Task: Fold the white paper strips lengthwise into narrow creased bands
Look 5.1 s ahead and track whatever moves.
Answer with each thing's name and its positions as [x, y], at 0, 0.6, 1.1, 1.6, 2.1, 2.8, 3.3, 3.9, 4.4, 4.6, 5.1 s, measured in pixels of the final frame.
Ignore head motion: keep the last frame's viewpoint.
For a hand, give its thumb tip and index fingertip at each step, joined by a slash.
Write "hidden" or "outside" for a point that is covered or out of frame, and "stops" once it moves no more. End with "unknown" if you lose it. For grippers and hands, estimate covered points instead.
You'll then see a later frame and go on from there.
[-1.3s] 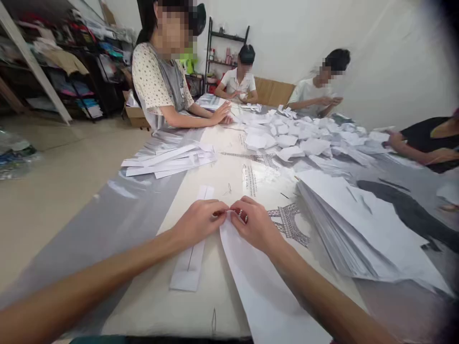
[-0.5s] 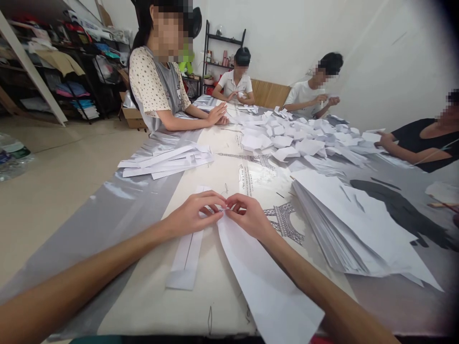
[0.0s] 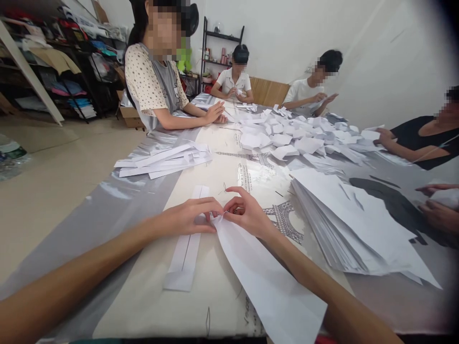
white paper strip: [264, 273] [251, 229] [237, 203] [228, 214] [224, 215] [217, 223] [219, 226] [218, 227] [221, 227] [222, 228] [214, 230]
left hand: [217, 230]/[224, 221] [212, 219]/[210, 212] [234, 230]/[219, 221] [220, 207]/[217, 195] [214, 193]/[211, 191] [217, 194]/[213, 188] [217, 195]/[210, 196] stops
right hand: [224, 215]/[225, 194] [264, 177]/[257, 181] [244, 192]/[247, 190] [235, 206]/[232, 198] [229, 199]/[228, 188] [232, 194]/[236, 194] [230, 196]/[230, 196] [233, 205]/[231, 185] [235, 204]/[230, 194] [235, 205]/[230, 197] [239, 210]/[231, 203]

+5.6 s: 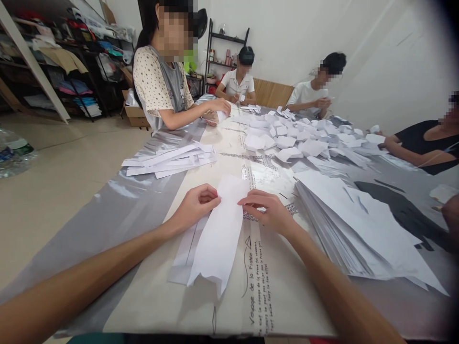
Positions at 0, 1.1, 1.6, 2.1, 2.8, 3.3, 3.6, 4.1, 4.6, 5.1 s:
white paper strip: [221, 231] [230, 228] [231, 229] [232, 231] [223, 232] [231, 231] [223, 228] [230, 232] [230, 236] [232, 236]
left hand: [225, 200]/[219, 200] [224, 200]/[219, 199] [222, 199]/[217, 199] [222, 198]/[217, 196] [225, 201]/[213, 205] [226, 200]/[224, 193] [222, 198]/[222, 190] [223, 200]/[226, 180] [222, 202]/[230, 195] [222, 200]/[211, 194]
right hand: [245, 206]/[237, 207] [240, 200]/[251, 185] [239, 196]/[243, 202] [241, 196]/[239, 201] [235, 201]/[238, 197] [239, 197]/[236, 192] [240, 197]/[235, 185] [241, 197]/[238, 179] [244, 199]/[234, 196] [249, 198]/[235, 195]

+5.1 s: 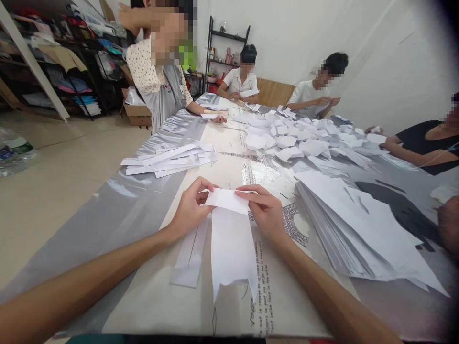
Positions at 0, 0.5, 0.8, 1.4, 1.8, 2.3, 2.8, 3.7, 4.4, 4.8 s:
white paper strip: [232, 236] [242, 235] [242, 236] [237, 233] [236, 232] [231, 230] [224, 232] [216, 235] [228, 222] [227, 220]
left hand: [222, 200]/[211, 194] [214, 188]/[218, 192] [220, 190]/[219, 192] [219, 191]/[220, 197] [221, 192]/[221, 197] [225, 204]/[226, 199] [220, 198]/[215, 198] [221, 203]/[216, 178] [227, 219]/[235, 213] [242, 272]/[243, 218]
right hand: [250, 198]/[235, 195] [251, 196]/[239, 190] [252, 196]/[238, 191] [252, 196]/[236, 190] [251, 195]/[235, 189] [250, 196]/[235, 189] [244, 198]/[231, 190] [235, 203]/[230, 197] [243, 195]/[248, 180] [239, 205]/[241, 190]

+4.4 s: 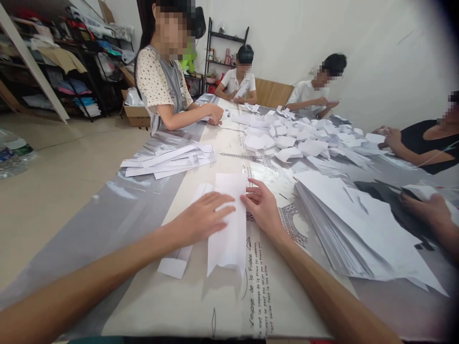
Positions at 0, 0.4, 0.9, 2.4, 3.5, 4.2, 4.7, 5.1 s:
white paper strip: [227, 223] [226, 221] [232, 216] [225, 214] [225, 214] [224, 215] [226, 213] [231, 212]
left hand: [226, 220]/[234, 213] [241, 273]/[242, 219] [226, 232]/[222, 199] [228, 236]/[226, 200] [221, 227]/[216, 197] [221, 226]/[214, 196] [221, 226]/[220, 202] [219, 225]/[220, 222]
right hand: [242, 196]/[247, 181] [238, 206]/[240, 191] [240, 210]/[233, 204] [230, 222]/[225, 220] [224, 230]/[217, 200] [222, 229]/[216, 202] [226, 223]/[219, 201] [233, 222]/[222, 200]

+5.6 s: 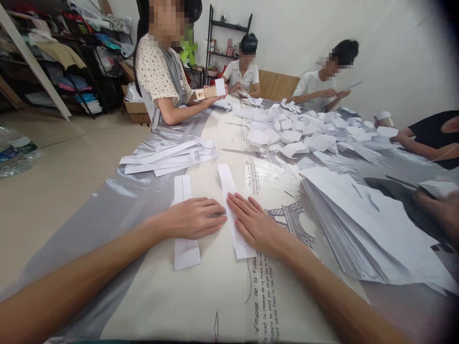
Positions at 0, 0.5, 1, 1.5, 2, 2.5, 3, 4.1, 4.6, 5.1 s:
left hand: [221, 225]/[224, 222] [221, 225]/[224, 222] [221, 225]/[225, 222] [222, 225]/[223, 222] [222, 225]/[224, 222] [221, 224]/[224, 221] [229, 261]/[234, 260] [231, 261]/[236, 261] [229, 213]/[235, 194] [228, 206]/[232, 197]
right hand: [236, 221]/[226, 197] [234, 222]/[225, 198] [231, 224]/[223, 199] [231, 222]/[223, 198] [230, 221]/[222, 197] [230, 222]/[222, 198] [230, 221]/[221, 201] [229, 221]/[222, 199] [229, 225]/[218, 201] [228, 228]/[217, 205]

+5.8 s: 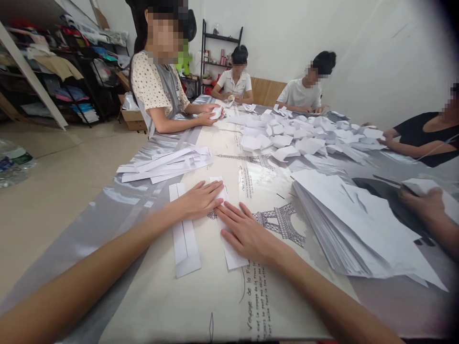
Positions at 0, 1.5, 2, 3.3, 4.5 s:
white paper strip: [226, 221] [226, 220] [228, 222] [228, 224] [233, 210]
left hand: [222, 199]/[225, 187] [231, 195]/[225, 177] [231, 196]/[224, 176] [232, 202]/[226, 185] [230, 200]/[223, 202]
right hand: [222, 231]/[212, 208] [227, 288]/[234, 235] [239, 261]/[241, 271] [234, 204]/[223, 199] [247, 205]/[245, 211]

